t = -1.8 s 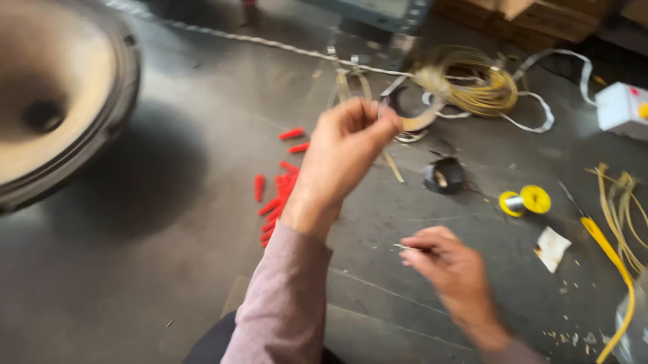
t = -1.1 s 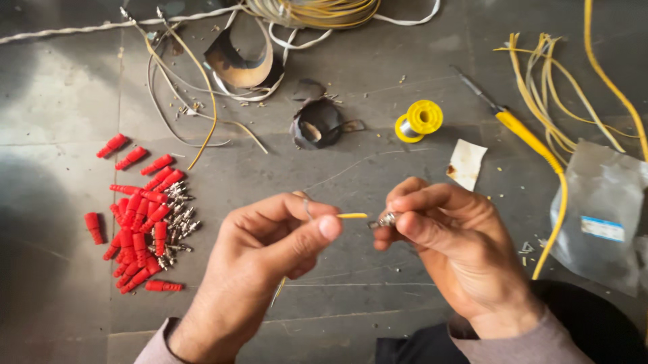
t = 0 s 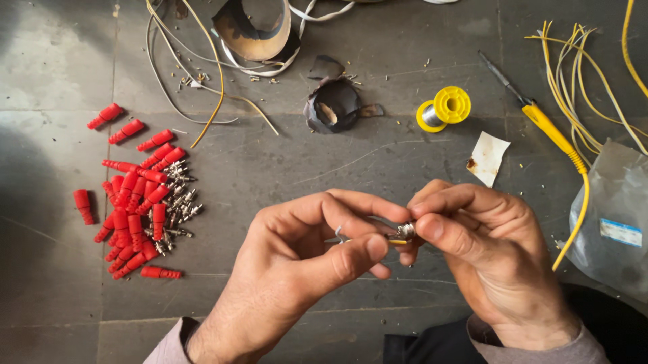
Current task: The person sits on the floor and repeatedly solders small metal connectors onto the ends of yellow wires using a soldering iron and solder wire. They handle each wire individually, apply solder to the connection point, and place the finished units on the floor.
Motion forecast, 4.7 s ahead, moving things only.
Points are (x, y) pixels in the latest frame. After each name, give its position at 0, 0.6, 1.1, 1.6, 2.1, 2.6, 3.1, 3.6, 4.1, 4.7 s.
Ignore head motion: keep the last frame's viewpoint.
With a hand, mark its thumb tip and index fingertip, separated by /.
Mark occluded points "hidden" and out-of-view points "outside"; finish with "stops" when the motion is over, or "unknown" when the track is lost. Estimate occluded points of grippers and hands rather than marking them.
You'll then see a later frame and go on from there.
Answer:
short yellow and grey wire: (395, 242) (392, 251) (386, 246) (382, 242) (363, 225) (286, 165) (286, 150) (294, 152) stops
small metal connector: (406, 232) (409, 245) (403, 245) (399, 242) (380, 222) (304, 162) (302, 147) (310, 149) stops
yellow solder wire spool: (443, 109) (443, 109) (443, 109) (443, 109) (443, 109) (443, 109) (443, 109) (427, 114) (424, 116) (398, 111)
left hand: (371, 247)/(370, 249) (367, 251)/(360, 251) (361, 239)/(358, 251) (358, 241)/(354, 248) (337, 225)/(337, 229) (266, 168)/(264, 178) (269, 152)/(268, 163) (278, 155)/(273, 167) (274, 151)/(267, 165) (278, 152)/(276, 160)
right hand: (434, 225)/(423, 217) (436, 240)/(433, 225) (433, 241)/(428, 225) (437, 241)/(427, 222) (565, 139)/(531, 151) (576, 131)/(529, 145) (432, 138)/(441, 72) (423, 127)/(438, 76) (435, 121)/(435, 94) (425, 173)/(407, 98)

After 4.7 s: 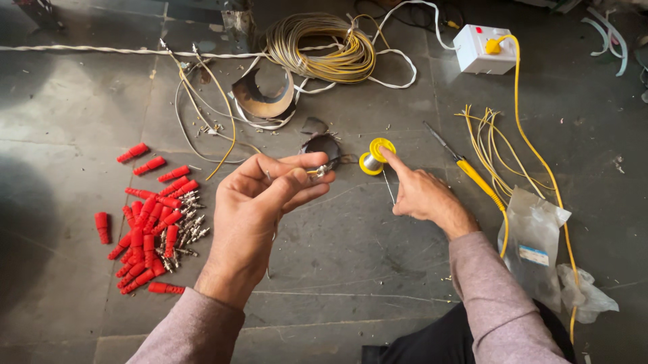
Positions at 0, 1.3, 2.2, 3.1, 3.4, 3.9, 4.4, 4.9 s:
yellow solder wire spool: (377, 157) (371, 161) (386, 135) (377, 136) stops
yellow soldering iron: (467, 168) (467, 168) (467, 168) (467, 168) (467, 168) (496, 158) (499, 197) (431, 215)
right hand: (400, 209)/(382, 149) (369, 204)/(361, 197) (353, 227)/(358, 136) (473, 151)/(447, 152) (491, 156)/(462, 175) (503, 147)/(483, 151) (518, 190)/(507, 196) (472, 181)/(469, 190)

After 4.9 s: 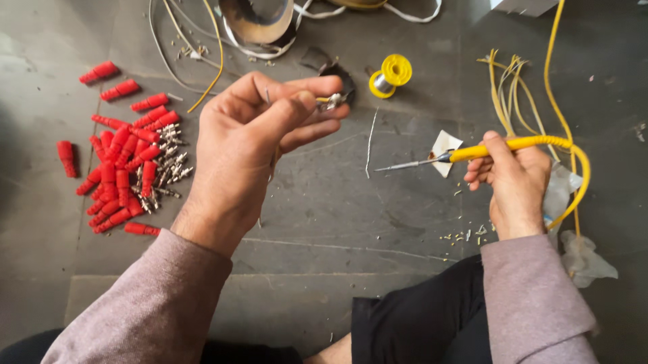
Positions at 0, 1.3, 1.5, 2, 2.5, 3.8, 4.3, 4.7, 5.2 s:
short yellow and grey wire: (322, 100) (321, 103) (319, 104) (325, 112) (348, 120) (359, 123) stops
small metal connector: (335, 100) (334, 104) (332, 104) (336, 112) (360, 117) (371, 121) stops
yellow soldering iron: (466, 154) (419, 150) (419, 148) (432, 120) (579, 190) (541, 213) stops
left hand: (299, 99)/(291, 110) (302, 99)/(297, 110) (302, 99)/(297, 110) (304, 115)/(303, 120) (334, 119)/(327, 124) (344, 121)/(330, 129) stops
right hand: (491, 134)/(486, 144) (475, 132)/(473, 139) (474, 133)/(469, 139) (487, 131)/(484, 138) (604, 222)/(574, 218) (592, 210)/(547, 230) (589, 219)/(530, 236) (596, 222)/(535, 241) (599, 217)/(536, 234)

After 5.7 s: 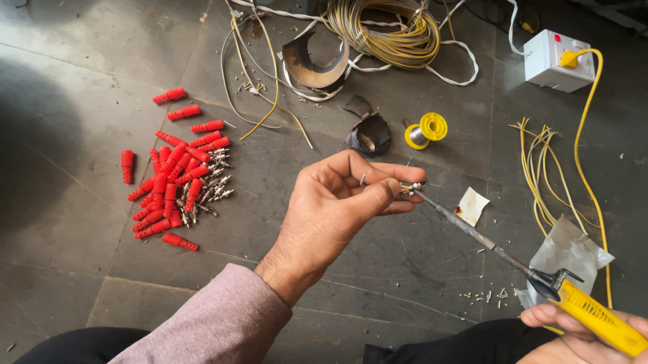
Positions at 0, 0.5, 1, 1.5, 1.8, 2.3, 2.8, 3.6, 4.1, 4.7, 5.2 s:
short yellow and grey wire: (404, 187) (404, 187) (404, 189) (421, 203) (433, 224) (430, 219) (379, 215) (326, 215) (329, 213) (325, 206) (322, 208)
small metal connector: (415, 187) (415, 186) (416, 189) (436, 206) (451, 230) (448, 225) (393, 218) (336, 213) (335, 212) (333, 208) (331, 208)
yellow soldering iron: (574, 301) (575, 300) (597, 308) outside (634, 256) (622, 247) (537, 185) (365, 172) (356, 177) stops
left hand: (387, 185)/(376, 188) (388, 183)/(375, 186) (387, 184)/(378, 188) (398, 202)/(392, 204) (416, 215)/(394, 220) (412, 211)/(397, 218) (374, 211)/(370, 215) (318, 213)/(317, 206) (321, 210)/(322, 204) (302, 220)/(316, 211) (311, 215)/(311, 209)
right hand: (632, 341)/(588, 311) outside/(571, 322) (641, 333)/(582, 314) outside/(606, 289) (644, 321)/(619, 287) (622, 315)/(632, 283) (469, 231)/(527, 209) (341, 215)/(347, 189) (338, 219)/(338, 194) (337, 214)/(341, 193) (335, 214)/(338, 194)

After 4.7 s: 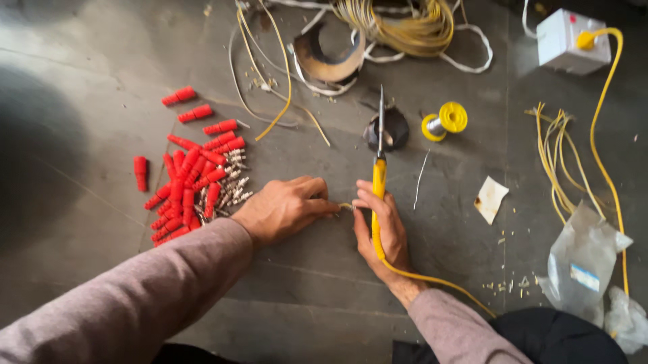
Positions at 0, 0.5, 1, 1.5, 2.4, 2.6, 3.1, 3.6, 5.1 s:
yellow soldering iron: (380, 175) (376, 175) (376, 175) (375, 174) (376, 175) (384, 174) (570, 203) (512, 214) (508, 212)
left hand: (322, 220)/(335, 211) (330, 215)/(329, 209) (335, 212)/(331, 207) (336, 211)/(327, 205) (336, 205)/(332, 203) (337, 205)/(330, 205) (331, 203)/(328, 203) (334, 207)/(326, 204) (336, 210)/(326, 204)
right hand: (357, 213)/(362, 193) (355, 213)/(360, 194) (356, 212)/(360, 193) (355, 213)/(359, 193) (356, 211)/(360, 193) (360, 208)/(368, 192) (626, 226)/(583, 210) (553, 201)/(527, 210) (546, 201)/(522, 210)

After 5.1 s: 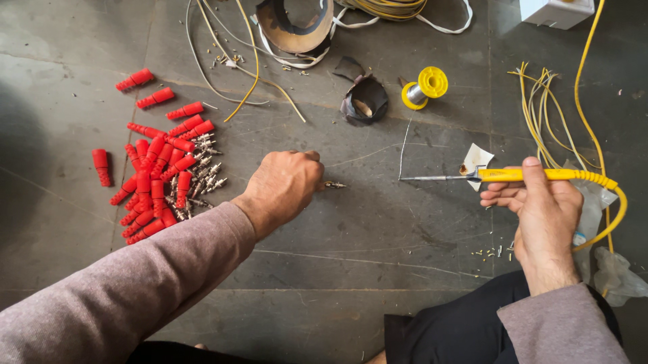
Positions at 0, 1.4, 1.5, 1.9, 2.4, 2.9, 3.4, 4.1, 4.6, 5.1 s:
yellow soldering iron: (495, 175) (420, 182) (419, 182) (418, 184) (414, 186) (412, 189) (410, 189) (409, 191) (411, 190) (457, 170)
right hand: (533, 160)/(510, 172) (454, 172)/(432, 175) (454, 172)/(432, 175) (452, 175)/(431, 177) (447, 180)/(430, 180) (440, 185)/(427, 181) (438, 186)/(426, 182) (436, 188)/(425, 184) (441, 186)/(430, 182) (498, 171)/(475, 170)

